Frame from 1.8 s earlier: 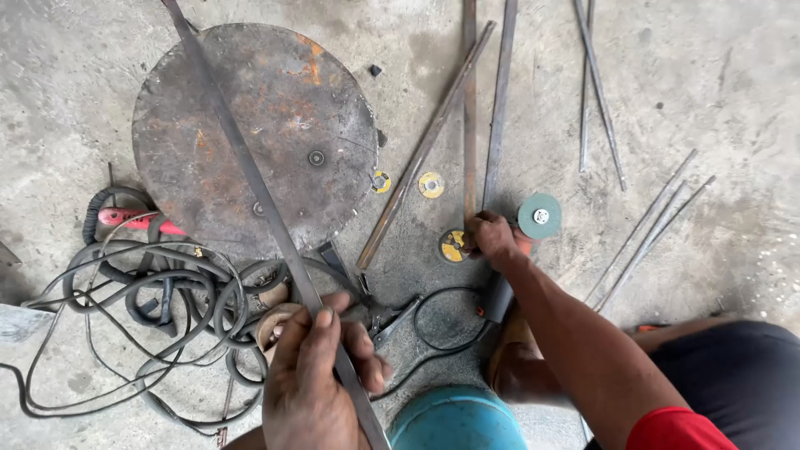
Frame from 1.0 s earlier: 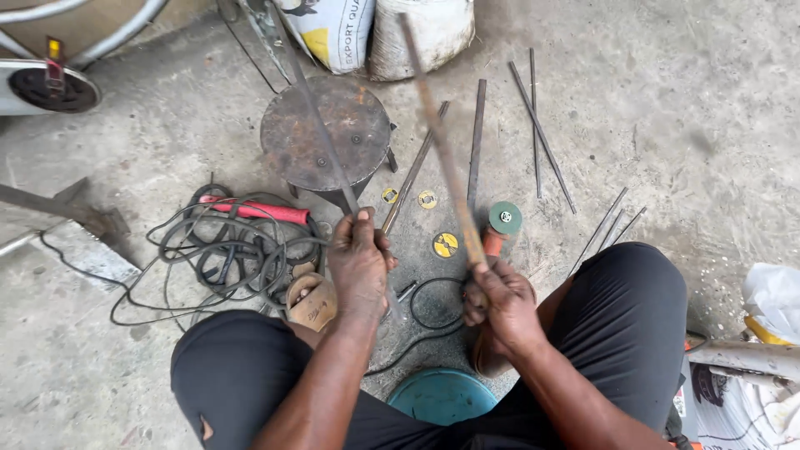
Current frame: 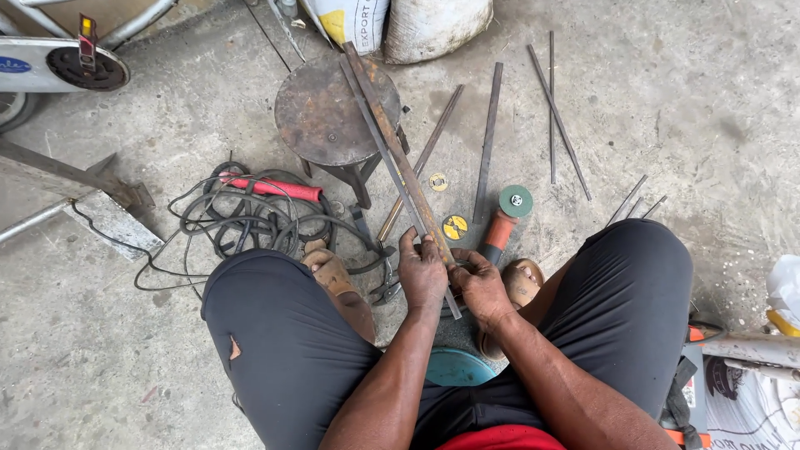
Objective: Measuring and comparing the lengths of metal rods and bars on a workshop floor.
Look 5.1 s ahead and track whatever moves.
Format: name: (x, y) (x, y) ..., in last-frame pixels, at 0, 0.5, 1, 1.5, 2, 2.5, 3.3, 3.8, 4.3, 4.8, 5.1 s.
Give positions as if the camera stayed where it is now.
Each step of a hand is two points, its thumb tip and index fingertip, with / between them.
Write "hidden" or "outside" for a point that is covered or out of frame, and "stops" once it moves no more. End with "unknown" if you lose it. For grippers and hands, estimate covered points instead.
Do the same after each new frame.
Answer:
grey flat metal bar: (399, 184) (361, 159) (371, 173) (369, 212) (388, 205) (408, 223) (424, 232) (386, 165) (385, 187) (369, 162) (370, 146)
rusty flat metal bar: (400, 156) (400, 156) (420, 145) (408, 149) (395, 146) (390, 142) (395, 154) (366, 118) (361, 145) (364, 142) (353, 140)
left hand: (425, 240)/(419, 230) (395, 226)/(378, 214) (283, 156)/(290, 149) (283, 177)/(294, 175) (303, 132)/(270, 105) (401, 189)/(408, 187) (398, 184)/(403, 176) (363, 123)/(366, 123) (357, 158)/(365, 163) (343, 128)/(338, 130) (348, 122)/(330, 131)
right hand: (450, 264)/(447, 254) (451, 259)/(450, 256) (512, 208)/(480, 216) (501, 241)/(468, 245) (449, 275)/(440, 258) (432, 257)/(431, 260) (442, 260)/(440, 251) (445, 217)/(432, 206) (456, 231)/(447, 231) (446, 228)/(444, 233) (456, 226)/(454, 236)

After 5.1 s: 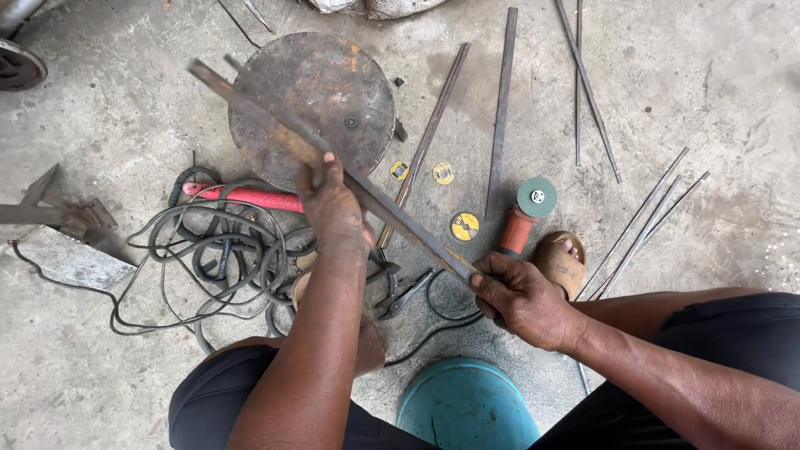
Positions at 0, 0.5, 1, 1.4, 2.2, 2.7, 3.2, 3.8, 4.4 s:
grey flat metal bar: (359, 179) (244, 135) (232, 182) (235, 201) (243, 202) (238, 203) (236, 206) (272, 132) (393, 170)
rusty flat metal bar: (335, 172) (231, 156) (219, 191) (215, 214) (236, 214) (234, 213) (232, 209) (266, 141) (397, 170)
left hand: (327, 148)/(305, 153) (205, 167)/(268, 116) (154, 192)/(221, 136) (74, 219)/(152, 155) (141, 186)/(191, 161) (177, 158)/(200, 160) (194, 174)/(200, 144) (383, 185)/(401, 155) (197, 121)/(165, 129)
right hand: (475, 278)/(472, 290) (475, 272)/(475, 279) (479, 261)/(466, 255) (503, 240)/(498, 222) (494, 241)/(496, 223) (493, 237)/(492, 224) (492, 245)/(491, 230) (463, 249)/(460, 259) (488, 194)/(491, 190)

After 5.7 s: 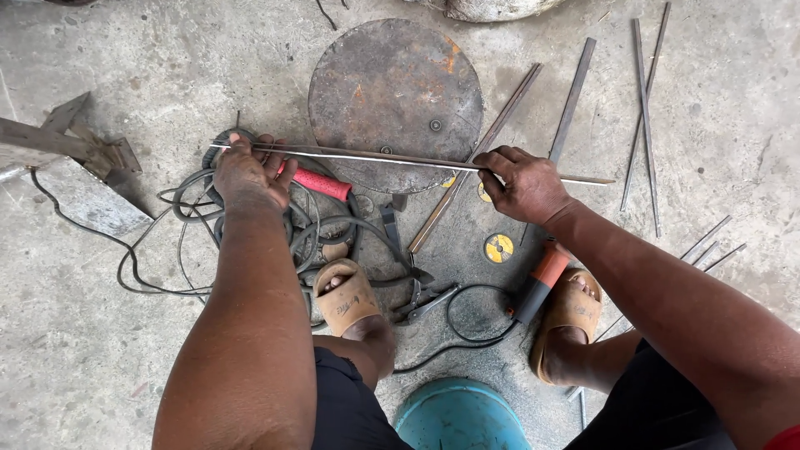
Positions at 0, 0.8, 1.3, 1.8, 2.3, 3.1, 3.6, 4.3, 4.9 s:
grey flat metal bar: (406, 161) (411, 159) (415, 159) (412, 160) (411, 161) (411, 163) (408, 163) (411, 175) (415, 175)
rusty flat metal bar: (410, 157) (414, 155) (417, 155) (415, 156) (412, 157) (412, 159) (408, 161) (412, 173) (416, 173)
left hand: (232, 142)/(242, 141) (220, 153)/(199, 145) (222, 139)/(209, 137) (220, 141)/(205, 138) (222, 157)/(211, 135) (219, 157)/(208, 143) (221, 159)/(209, 145) (223, 164)/(211, 152) (235, 150)/(221, 149)
right hand: (480, 171)/(475, 165) (477, 167)/(472, 163) (480, 170)/(473, 164) (474, 171)/(472, 162) (473, 169)/(465, 155) (420, 166)/(420, 157) (407, 171)/(411, 158) (408, 178)/(411, 169) (407, 179)/(407, 168)

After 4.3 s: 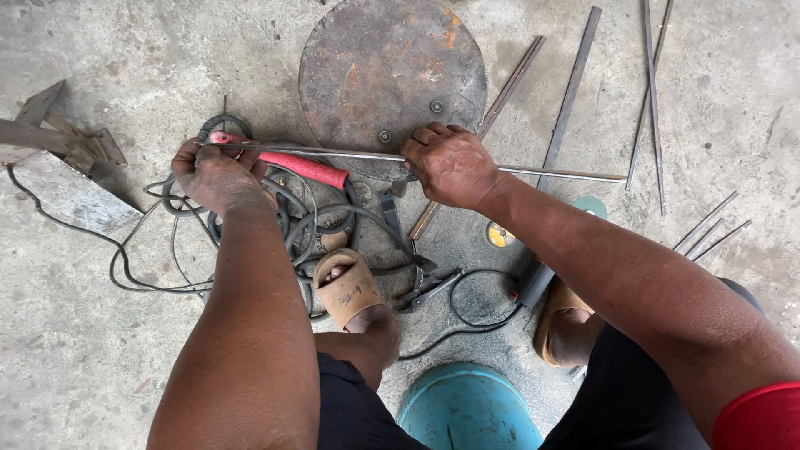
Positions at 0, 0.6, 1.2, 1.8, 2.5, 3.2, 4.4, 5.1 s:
grey flat metal bar: (410, 160) (415, 160) (417, 160) (418, 160) (418, 161) (642, 244) (554, 166) (509, 258)
rusty flat metal bar: (411, 157) (416, 158) (419, 157) (419, 159) (420, 159) (653, 243) (567, 162) (517, 247)
left hand: (210, 154)/(196, 141) (222, 139)/(207, 138) (196, 142)/(199, 143) (203, 145)/(198, 152) (184, 106)/(177, 115) (600, 280)/(604, 246) (622, 247)/(613, 218) (597, 305)/(577, 327)
right hand: (407, 163)/(410, 154) (407, 164)/(406, 152) (406, 163)/(403, 150) (408, 165)/(401, 151) (413, 169)/(412, 155) (641, 263)/(635, 258) (578, 273)/(570, 273) (561, 312)/(558, 313)

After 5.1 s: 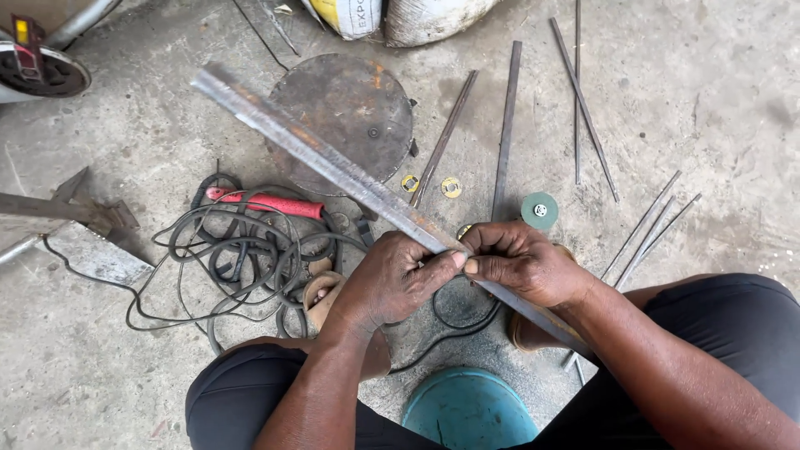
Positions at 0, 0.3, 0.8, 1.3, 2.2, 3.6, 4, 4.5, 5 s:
grey flat metal bar: (406, 225) (382, 223) (386, 245) (511, 253) (308, 167) (350, 167) (371, 158) (382, 155) (387, 168)
rusty flat metal bar: (410, 216) (386, 211) (388, 233) (511, 247) (298, 160) (344, 159) (364, 151) (376, 147) (382, 160)
locking pliers: (416, 300) (416, 300) (416, 300) (416, 300) (416, 300) (490, 242) (486, 206) (574, 190) (513, 190)
left hand: (460, 243)/(461, 268) (463, 252)/(463, 275) (469, 251)/(476, 250) (469, 272)/(458, 239) (313, 164)/(309, 182) (342, 171)/(351, 186) (363, 164)/(369, 179) (372, 158)/(378, 172) (379, 169)/(385, 183)
right hand: (460, 265)/(460, 266) (469, 266)/(469, 267) (479, 267)/(480, 265) (496, 261)/(490, 254) (442, 196)/(436, 198) (536, 245)/(520, 251) (505, 252)/(490, 211) (524, 213)/(516, 180) (490, 209)/(488, 164)

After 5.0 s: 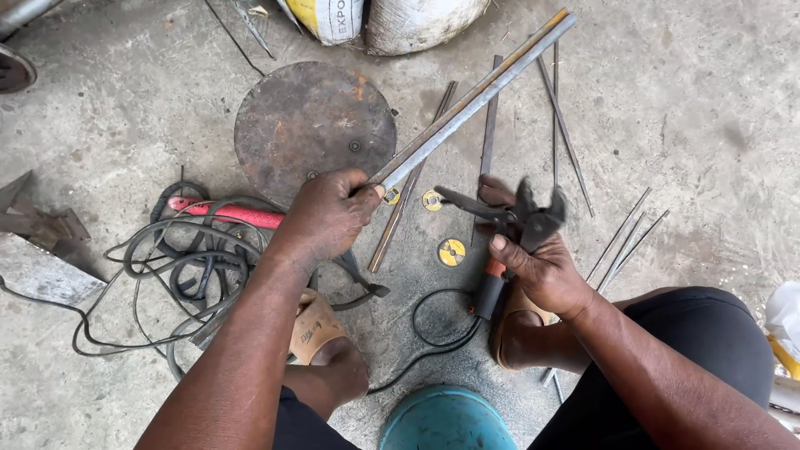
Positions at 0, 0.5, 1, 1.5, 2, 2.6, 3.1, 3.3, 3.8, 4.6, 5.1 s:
grey flat metal bar: (379, 190) (407, 188) (421, 190) (421, 193) (429, 197) (430, 192) (444, 164) (428, 176) (413, 191) (427, 173) (441, 167)
rusty flat metal bar: (374, 181) (400, 178) (415, 182) (415, 185) (424, 187) (425, 183) (440, 155) (424, 166) (409, 180) (425, 165) (437, 159)
locking pliers: (512, 219) (457, 221) (451, 221) (449, 221) (453, 224) (453, 219) (478, 198) (473, 205) (458, 215) (458, 210) (455, 205)
left hand: (371, 191)/(376, 205) (390, 194)/(395, 208) (403, 197)/(404, 213) (403, 201)/(405, 216) (408, 201)/(409, 217) (410, 197)/(409, 195) (522, 318)/(455, 250) (536, 296)/(487, 243) (539, 297)/(487, 242) (473, 283)/(486, 287) (471, 281)/(482, 296)
right hand: (490, 239)/(486, 190) (443, 241)/(438, 224) (438, 236)/(440, 229) (434, 235)/(442, 237) (441, 240)/(446, 237) (439, 231)/(448, 238) (453, 207)/(459, 221) (449, 214)/(457, 228) (435, 227)/(446, 239) (435, 218)/(440, 232) (437, 217)/(444, 229)

